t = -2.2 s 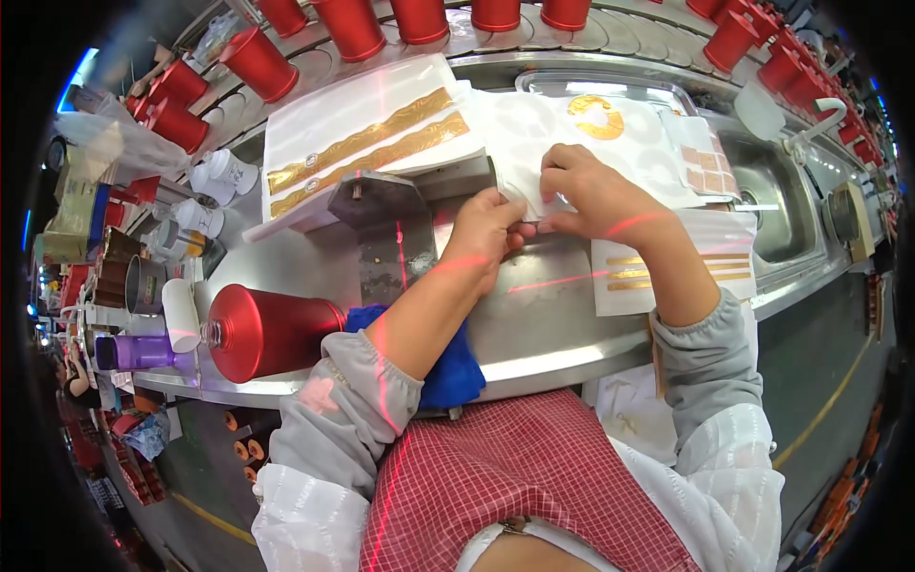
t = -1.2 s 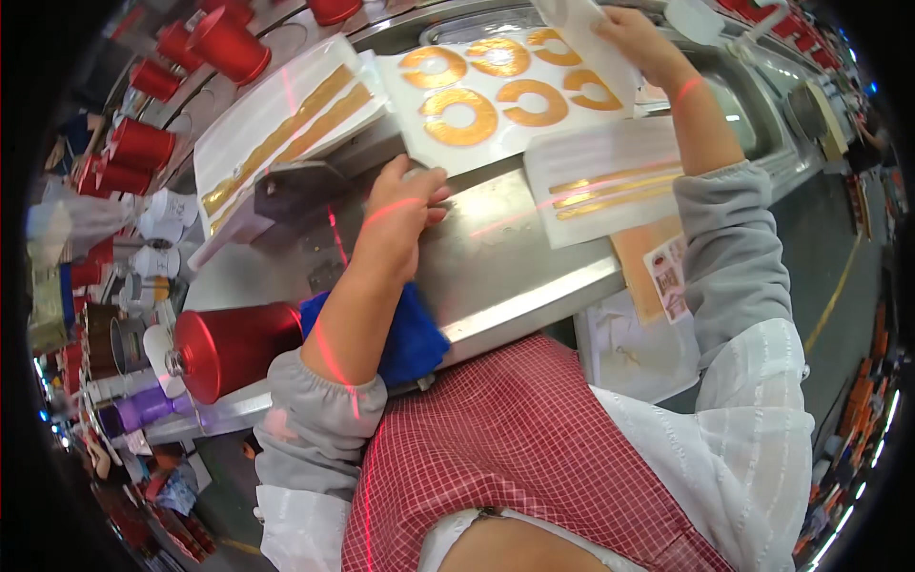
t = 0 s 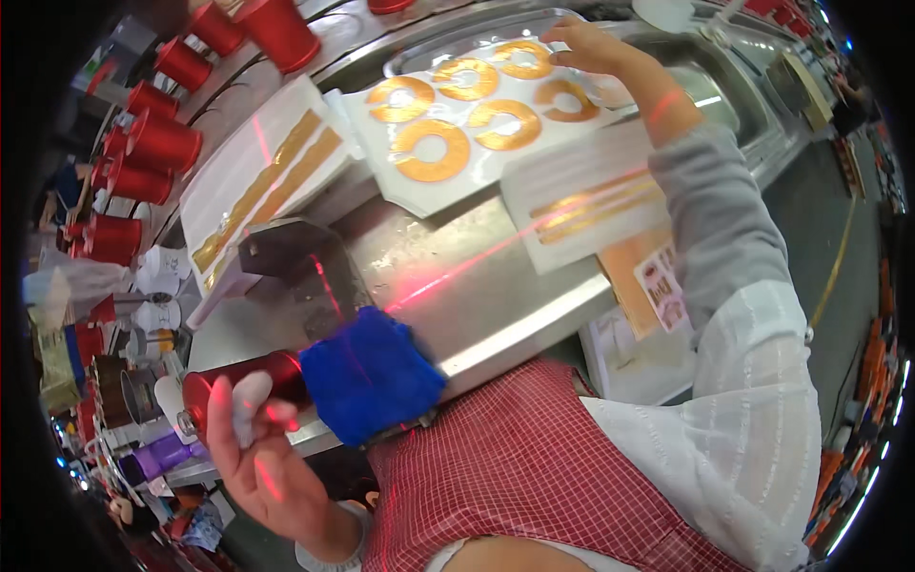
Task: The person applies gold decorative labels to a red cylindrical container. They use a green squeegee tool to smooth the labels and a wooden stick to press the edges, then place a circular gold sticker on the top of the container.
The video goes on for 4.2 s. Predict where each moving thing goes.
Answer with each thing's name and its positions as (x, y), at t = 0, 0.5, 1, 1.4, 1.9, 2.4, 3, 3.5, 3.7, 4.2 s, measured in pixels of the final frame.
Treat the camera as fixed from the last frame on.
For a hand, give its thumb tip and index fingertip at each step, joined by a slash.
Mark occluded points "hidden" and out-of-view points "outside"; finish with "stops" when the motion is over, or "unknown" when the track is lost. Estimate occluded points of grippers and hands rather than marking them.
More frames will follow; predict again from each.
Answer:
gold ring sticker: (523, 59) (517, 55) (552, 48) (191, 297) (236, 406) (230, 407) (223, 411) stops
left hand: (264, 448)/(216, 380) (196, 507)/(175, 477) (232, 453)/(188, 424) (237, 441)/(207, 369) (222, 424)/(203, 366) (223, 431)/(205, 368) (221, 424)/(200, 369) (215, 431)/(203, 368) (215, 431)/(204, 367) (211, 423)/(202, 365)
right hand: (557, 61)/(548, 41) (529, 52)/(547, 40) (558, 30)/(564, 29) (186, 234)/(192, 221) (239, 381)/(260, 378) (236, 397)/(231, 364) (220, 403)/(208, 358) (222, 392)/(211, 355) (222, 390)/(212, 353) (223, 406)/(208, 356)

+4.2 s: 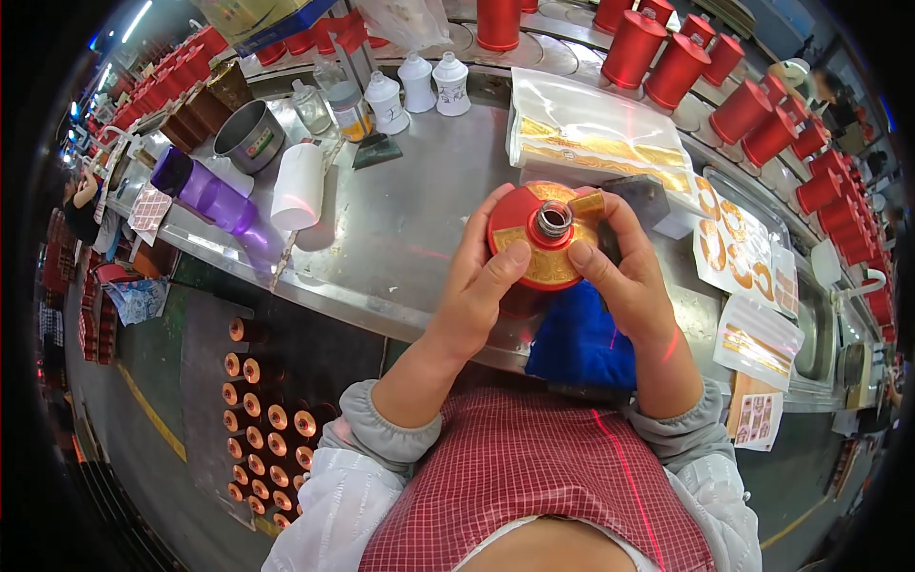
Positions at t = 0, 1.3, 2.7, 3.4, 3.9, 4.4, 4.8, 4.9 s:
gold ring sticker: (545, 246) (544, 245) (550, 232) (553, 222) (542, 222) (529, 247) (535, 249) (540, 262)
left hand: (523, 241)/(511, 190) (526, 246)/(518, 192) (566, 304)/(581, 286) (565, 307)/(571, 290) (571, 295)/(577, 269) (551, 275)/(473, 206) (547, 281)/(482, 201) (536, 290)/(494, 193)
right hand: (572, 246)/(572, 199) (566, 255)/(572, 201) (580, 239)/(577, 206) (584, 226)/(566, 180) (576, 228)/(567, 188) (560, 235)/(554, 208) (557, 201)/(547, 194) (542, 187)/(526, 187)

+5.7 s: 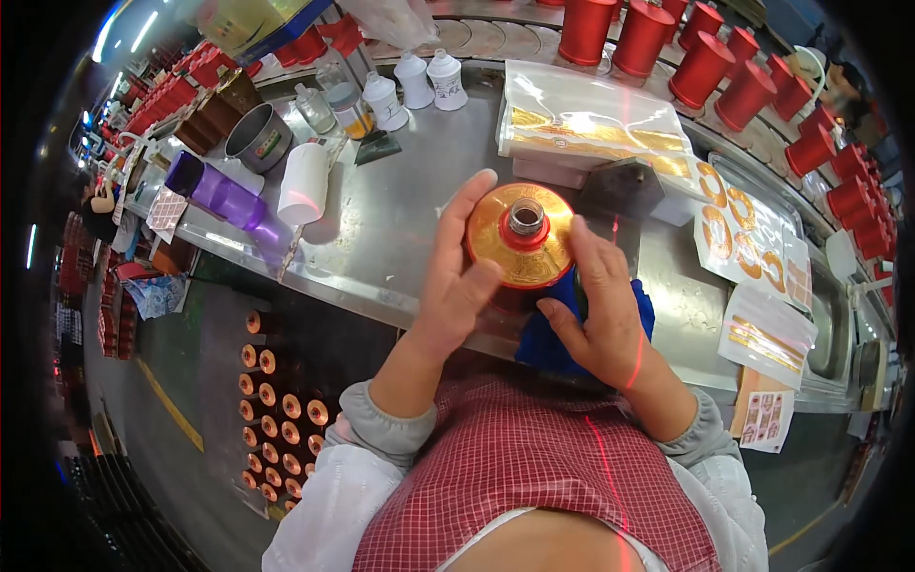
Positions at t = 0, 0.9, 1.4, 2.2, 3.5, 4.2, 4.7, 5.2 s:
green squeegee: hidden hidden hidden hidden hidden (595, 278) (592, 289) (538, 274)
left hand: (484, 256)/(482, 176) (508, 253)/(493, 171) (506, 251)/(494, 172) (514, 250)/(489, 172) (493, 262)/(478, 214) (520, 286)/(489, 240) (528, 289)/(524, 277) (540, 284)/(457, 175)
right hand: (550, 301)/(577, 219) (542, 303)/(558, 221) (546, 302)/(560, 222) (546, 303)/(559, 226) (568, 291)/(534, 246) (575, 289)/(570, 219) (578, 288)/(565, 227) (574, 287)/(571, 275)

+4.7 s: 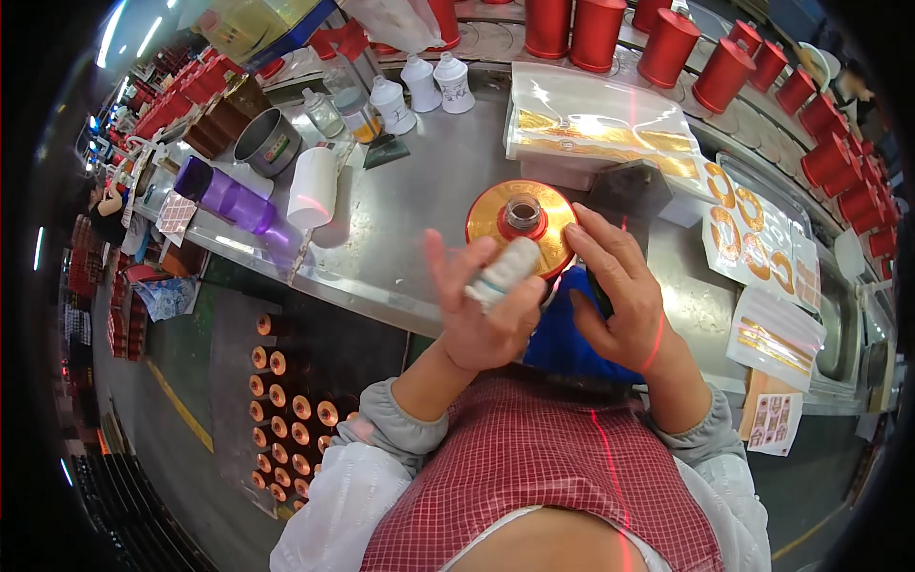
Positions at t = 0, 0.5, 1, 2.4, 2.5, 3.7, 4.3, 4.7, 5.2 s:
gold ring sticker: (520, 230) (525, 231) (528, 233) (526, 233) (525, 230) (527, 233) (535, 243) stops
green squeegee: (599, 293) (545, 279) (599, 230) (578, 203) (579, 204) (573, 148) (572, 150) (560, 164) (564, 149)
left hand: (536, 293)/(532, 281) (548, 288)/(465, 180) (545, 293)/(468, 169) (528, 298)/(495, 225) (532, 296)/(488, 213) (533, 265)/(507, 184) (526, 272)/(519, 186) (527, 266)/(511, 193) (522, 269)/(522, 195)
right hand: (585, 293)/(572, 231) (581, 291)/(577, 280) (607, 205)/(609, 202) (575, 182)/(579, 161) (574, 182)/(579, 160) (563, 149)/(568, 115) (558, 156)/(553, 121) (548, 158)/(552, 123) (549, 165)/(547, 131)

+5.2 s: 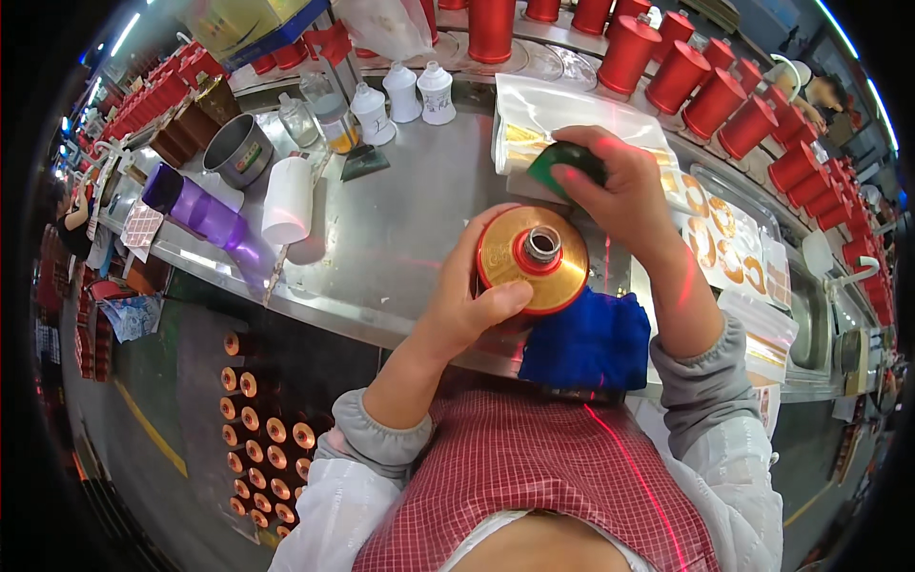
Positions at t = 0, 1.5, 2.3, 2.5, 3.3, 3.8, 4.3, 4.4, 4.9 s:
red cylindrical bottle: (530, 265) (546, 276) (546, 277) (546, 274) (539, 271) (540, 272) (536, 273) (534, 271) (530, 264)
gold ring sticker: (533, 263) (549, 276) (549, 280) (547, 275) (542, 270) (544, 268) (539, 267) (537, 265) (532, 258)
green squeegee: (565, 169) (541, 204) (491, 222) (512, 199) (578, 366) (606, 293) (608, 287) (638, 262) (563, 306)
left hand: (528, 290)/(517, 213) (542, 297)/(522, 221) (544, 298)/(531, 222) (541, 298)/(525, 219) (535, 298)/(519, 219) (541, 323)/(529, 238) (545, 328)/(486, 225) (548, 331)/(489, 211) (545, 323)/(498, 225)
right hand: (550, 184)/(546, 149) (538, 187)/(520, 153) (490, 205)/(467, 176) (516, 189)/(500, 152) (600, 336)/(598, 318) (571, 320)/(587, 229) (582, 302)/(605, 228) (611, 287)/(624, 237) (602, 335)/(588, 320)

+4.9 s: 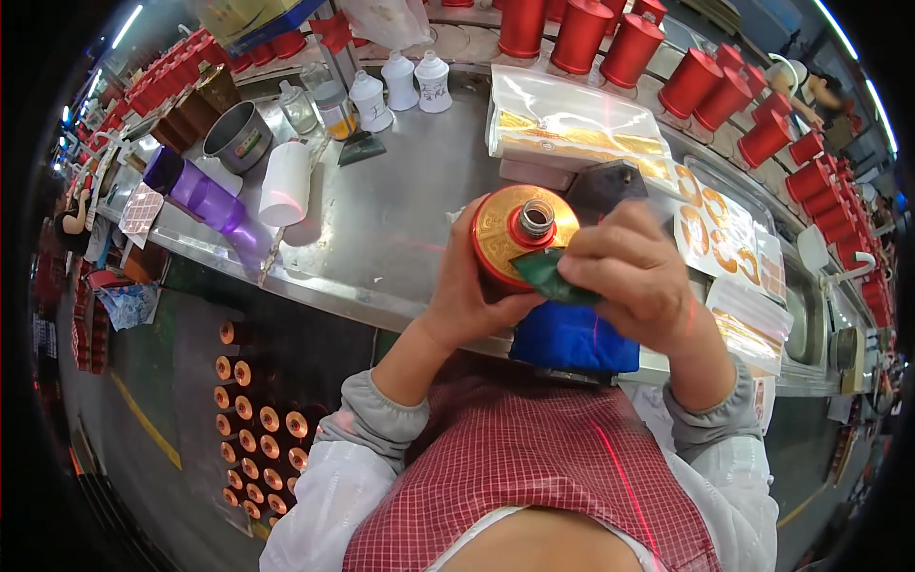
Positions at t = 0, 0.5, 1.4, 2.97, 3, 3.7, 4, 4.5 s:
red cylindrical bottle: (522, 240) (531, 237) (538, 246) (521, 239) (521, 236) (603, 261) (556, 250) (560, 238)
gold ring sticker: (525, 235) (534, 234) (543, 244) (524, 229) (522, 227) hidden hidden hidden
green squeegee: (553, 276) (519, 303) (529, 149) hidden hidden hidden hidden hidden
left hand: (537, 300)/(491, 201) (548, 284)/(484, 206) (551, 304)/(494, 200) (513, 295)/(468, 203) (516, 295)/(476, 197) (612, 210)/(597, 207) (562, 193)/(557, 199) (580, 185)/(563, 191)
right hand: (593, 308)/(577, 288) (559, 326)/(545, 308) (523, 159)/(509, 141) (532, 295)/(554, 211) (533, 292)/(556, 209) (648, 250)/(637, 230) (762, 362)/(764, 344) (749, 405)/(770, 406)

